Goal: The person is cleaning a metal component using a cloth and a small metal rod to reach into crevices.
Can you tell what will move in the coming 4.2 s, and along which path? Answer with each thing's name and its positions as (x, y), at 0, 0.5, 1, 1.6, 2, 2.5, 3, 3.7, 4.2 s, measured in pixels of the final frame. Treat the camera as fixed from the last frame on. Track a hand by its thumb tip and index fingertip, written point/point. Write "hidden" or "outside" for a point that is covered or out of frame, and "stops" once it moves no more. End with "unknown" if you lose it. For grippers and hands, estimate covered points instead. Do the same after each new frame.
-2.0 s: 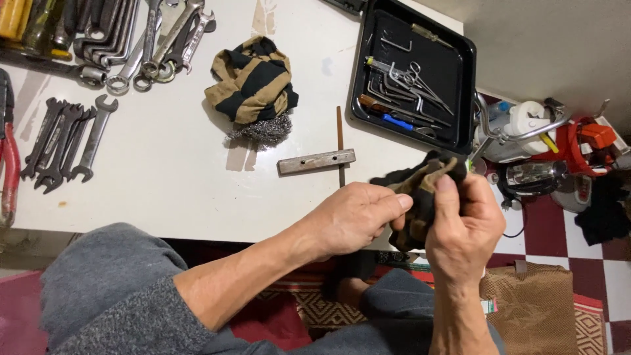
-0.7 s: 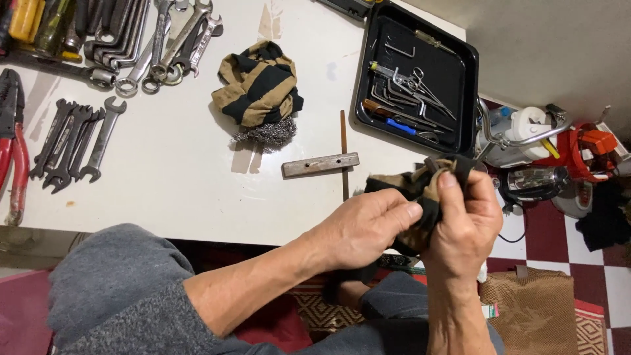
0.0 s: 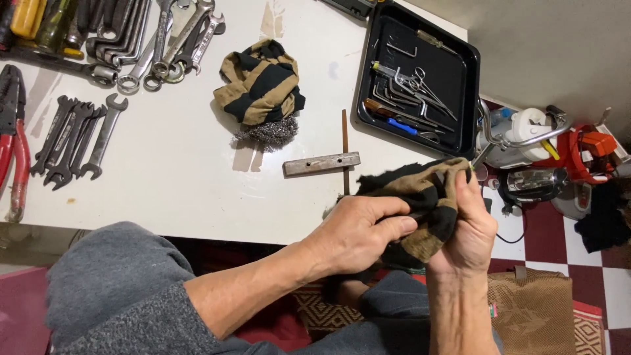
large dark hex key: (419, 200) (416, 209) (425, 191) (418, 192) (403, 194) (389, 201) (388, 191) (388, 173) (389, 185)
black and tan striped cloth: (422, 207) (420, 214) (436, 203) (424, 217) (411, 223) (404, 225) (394, 209) (417, 200) (403, 200)
left hand: (409, 222)/(415, 227) (405, 225)/(411, 231) (403, 204)/(412, 222) (400, 185)/(400, 219) (391, 185)/(386, 219) (393, 210)/(383, 215) (381, 194)/(369, 211) (373, 178)/(369, 193) (385, 191)/(371, 206)
right hand: (466, 181)/(456, 168) (458, 190)/(450, 172) (472, 192)/(462, 170) (448, 201)/(447, 186) (422, 197)/(421, 198) (412, 198)/(411, 203) (397, 195)/(399, 202) (467, 196)/(460, 175) (403, 199)/(395, 190)

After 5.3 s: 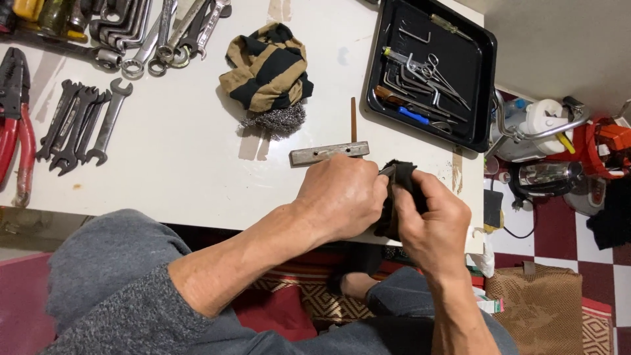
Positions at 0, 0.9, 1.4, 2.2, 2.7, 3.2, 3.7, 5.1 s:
large dark hex key: (386, 172) (432, 173) (398, 131) (440, 175) (435, 181) (429, 183) (431, 175) (397, 194)
black and tan striped cloth: (398, 195) (390, 237) (401, 219) (424, 209) (436, 204) (442, 197) (425, 188) (412, 181)
left hand: (384, 181)/(365, 197) (404, 182)/(420, 171) (386, 143)/(398, 152) (402, 181)/(409, 191) (410, 190)/(412, 201) (402, 190)/(401, 201) (405, 192)/(401, 187) (398, 204)/(404, 194)
right hand: (400, 185)/(397, 180) (406, 200)/(403, 194) (458, 178)/(442, 188) (442, 181)/(442, 180) (468, 170)/(463, 175) (511, 166)/(487, 157) (439, 177)/(436, 165) (417, 185)/(412, 185)

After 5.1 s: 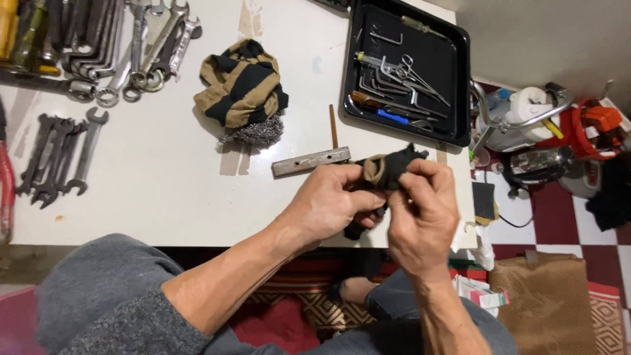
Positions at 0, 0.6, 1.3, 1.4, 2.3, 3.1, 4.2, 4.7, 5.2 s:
large dark hex key: (375, 191) (384, 182) (388, 184) (383, 187) (422, 166) (398, 180) (407, 192) (412, 179) (428, 207)
black and tan striped cloth: (386, 177) (401, 178) (415, 170) (401, 175) (409, 185) (393, 166) (400, 167) (423, 179) (414, 169)
left hand: (376, 201)/(382, 191) (379, 197)/(383, 185) (380, 199)/(385, 187) (378, 201)/(383, 187) (387, 204)/(397, 199) (389, 207)/(394, 205) (395, 202)/(409, 208) (399, 221)/(408, 188) (406, 249)/(420, 214)
right hand: (392, 181)/(387, 182) (423, 169)/(415, 167) (443, 160)/(441, 151) (415, 175)/(423, 166) (400, 184)/(405, 173) (428, 157)/(439, 148) (437, 168)/(447, 156) (451, 181)/(452, 169) (478, 157)/(479, 150)

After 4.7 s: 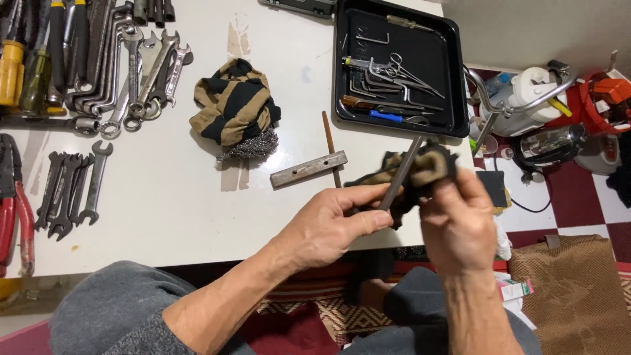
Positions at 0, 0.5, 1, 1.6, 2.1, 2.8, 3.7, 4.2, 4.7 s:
large dark hex key: (398, 179) (417, 205) (394, 179) (391, 176) (397, 205) (393, 198) (396, 200) (398, 188) (397, 189)
black and tan striped cloth: (412, 177) (403, 169) (415, 181) (401, 195) (395, 191) (397, 187) (396, 187) (400, 184) (402, 188)
left hand: (389, 222)/(397, 188) (399, 250)/(410, 213) (392, 224)/(388, 186) (389, 221)/(386, 186) (393, 243)/(397, 207) (385, 237)/(388, 203) (387, 225)/(386, 201) (380, 209)/(383, 196) (379, 201)/(388, 197)
right hand: (441, 176)/(439, 164) (464, 149)/(464, 143) (471, 162)/(457, 159) (433, 188)/(424, 176) (420, 158)/(432, 135) (434, 154)/(432, 152) (432, 171)/(436, 162) (444, 171)/(436, 158) (442, 174)/(433, 160)

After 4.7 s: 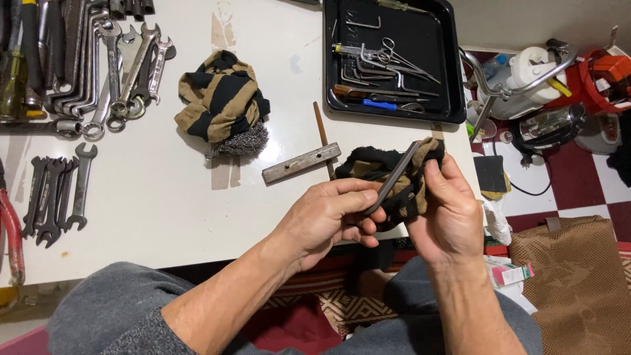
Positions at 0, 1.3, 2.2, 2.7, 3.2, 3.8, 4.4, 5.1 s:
large dark hex key: (390, 181) (384, 191) (386, 188) (397, 187) (388, 167) (393, 192) (377, 167) (378, 179)
black and tan striped cloth: (396, 179) (391, 183) (396, 179) (400, 178) (366, 183) (380, 162) (381, 196) (367, 174)
left hand: (372, 194)/(382, 190) (371, 210)/(373, 189) (368, 209)/(374, 195) (372, 216)/(377, 203) (367, 204)/(374, 197) (379, 215)/(381, 202) (362, 194)/(367, 182) (370, 204)/(374, 192)
right hand: (436, 164)/(427, 150) (420, 167)/(428, 141) (430, 160)/(431, 145) (449, 150)/(452, 139) (371, 197)/(367, 177) (420, 138)/(434, 122) (388, 196)/(388, 170) (381, 163)/(390, 151)

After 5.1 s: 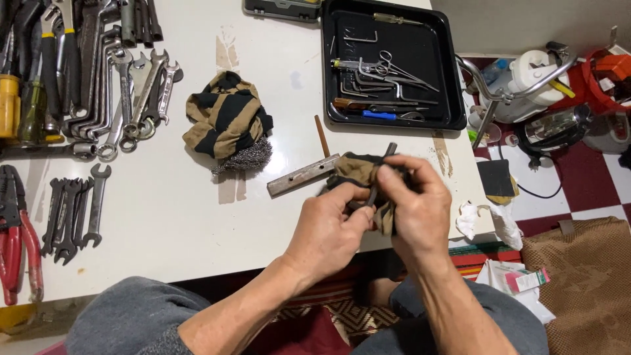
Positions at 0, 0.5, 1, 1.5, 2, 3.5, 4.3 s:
large dark hex key: (377, 185) (373, 193) (363, 190) (383, 219) (372, 202) (350, 184) (355, 214)
black and tan striped cloth: (367, 181) (394, 162) (388, 169) (400, 188) (392, 193) (377, 199) (383, 180)
left hand: (370, 210)/(374, 198) (368, 215)/(369, 208) (340, 193)/(347, 194) (364, 220)/(372, 223) (351, 206)/(356, 194) (352, 183)/(355, 177) (353, 197)/(373, 190)
right hand: (380, 170)/(388, 158) (420, 158)/(410, 141) (396, 164)/(411, 143) (433, 166)/(438, 158) (422, 157)/(405, 164) (393, 195)/(400, 164) (402, 192)/(402, 151)

